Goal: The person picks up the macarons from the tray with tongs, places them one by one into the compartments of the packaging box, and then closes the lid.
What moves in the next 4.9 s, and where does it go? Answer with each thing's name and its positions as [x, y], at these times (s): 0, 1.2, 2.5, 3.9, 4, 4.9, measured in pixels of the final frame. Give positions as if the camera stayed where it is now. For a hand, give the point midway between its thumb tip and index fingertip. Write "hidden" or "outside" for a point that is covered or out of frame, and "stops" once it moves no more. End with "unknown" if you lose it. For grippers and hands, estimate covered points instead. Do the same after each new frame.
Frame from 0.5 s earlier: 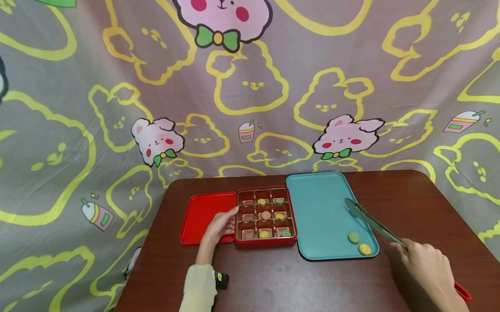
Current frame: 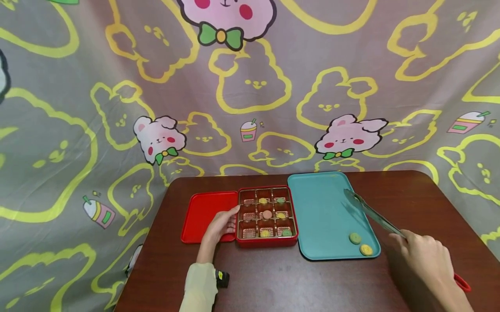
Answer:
metal tongs with red handle: [395, 230] [361, 210] [317, 206] [289, 209] [289, 209] [301, 204]
green macaron: [353, 198] [322, 183] [280, 186] [253, 193] [253, 193] [248, 202]
right hand: [398, 241] [363, 220] [321, 216] [292, 217] [291, 217] [302, 212]

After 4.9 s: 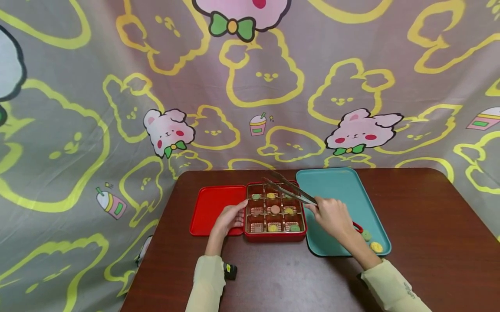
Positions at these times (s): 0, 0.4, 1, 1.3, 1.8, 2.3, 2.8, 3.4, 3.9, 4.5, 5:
metal tongs with red handle: [310, 200] [324, 200] [346, 194] [359, 199] [376, 203] [390, 213] [400, 225] [407, 237] [413, 246] [422, 258] [426, 262]
right hand: [312, 208] [327, 208] [350, 203] [362, 206] [380, 213] [393, 220] [399, 230] [404, 242] [410, 250] [418, 262] [424, 267]

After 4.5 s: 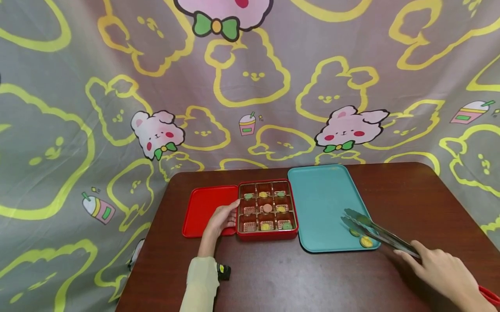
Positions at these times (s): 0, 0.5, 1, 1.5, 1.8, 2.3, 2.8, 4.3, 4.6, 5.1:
metal tongs with red handle: [409, 250] [413, 255] [417, 256] [410, 250] [410, 249] [413, 253] [410, 252] [411, 250] [405, 241] [387, 226]
yellow macaron: [366, 242] [366, 242] [373, 232] [367, 225] [364, 228] [365, 227] [364, 226] [356, 216] [352, 209] [333, 196]
green macaron: [355, 231] [355, 231] [358, 225] [354, 219] [352, 221] [352, 220] [353, 218] [345, 217] stops
right hand: [406, 255] [412, 260] [417, 261] [407, 255] [407, 255] [414, 261] [411, 259] [413, 257] [407, 250] [385, 233]

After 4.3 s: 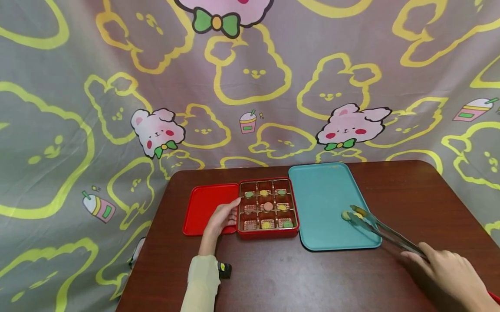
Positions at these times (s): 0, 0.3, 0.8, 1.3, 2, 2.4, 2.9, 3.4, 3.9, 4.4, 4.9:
metal tongs with red handle: [412, 249] [407, 240] [389, 225] [368, 217] [338, 209] [323, 207] [310, 208] [297, 210] [294, 213] [293, 215] [298, 213]
yellow macaron: [358, 215] [353, 208] [334, 195] [316, 190] [289, 189] [276, 190] [263, 195] [253, 200] [252, 203] [252, 206] [248, 210]
right hand: [414, 256] [408, 248] [386, 232] [369, 226] [342, 218] [326, 217] [313, 218] [300, 219] [295, 222] [294, 222] [300, 221]

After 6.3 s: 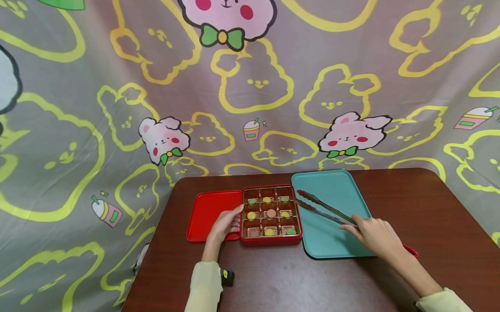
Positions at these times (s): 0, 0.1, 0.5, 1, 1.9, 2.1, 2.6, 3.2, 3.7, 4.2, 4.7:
metal tongs with red handle: [351, 222] [354, 224] [367, 226] [379, 231] [397, 243] [398, 244] [400, 249] [398, 245] [386, 235] [362, 227] [339, 222]
green macaron: [349, 223] [349, 223] [349, 223] [349, 223] [349, 223] [349, 223] [353, 219] [352, 216] [342, 207] [320, 203] [297, 202]
right hand: [349, 229] [353, 230] [366, 233] [378, 238] [395, 248] [396, 250] [397, 254] [397, 252] [385, 241] [364, 236] [341, 232]

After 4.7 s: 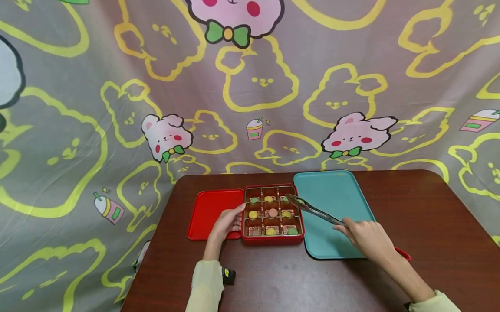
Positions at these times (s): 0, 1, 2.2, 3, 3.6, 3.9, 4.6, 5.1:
metal tongs with red handle: [342, 224] [309, 229] [301, 233] [347, 223] [398, 220] [409, 221] [414, 222] [408, 224]
green macaron: [300, 202] [268, 214] [256, 231] stops
right hand: [344, 234] [311, 238] [300, 240] [348, 231] [397, 228] [409, 228] [417, 229] [408, 235]

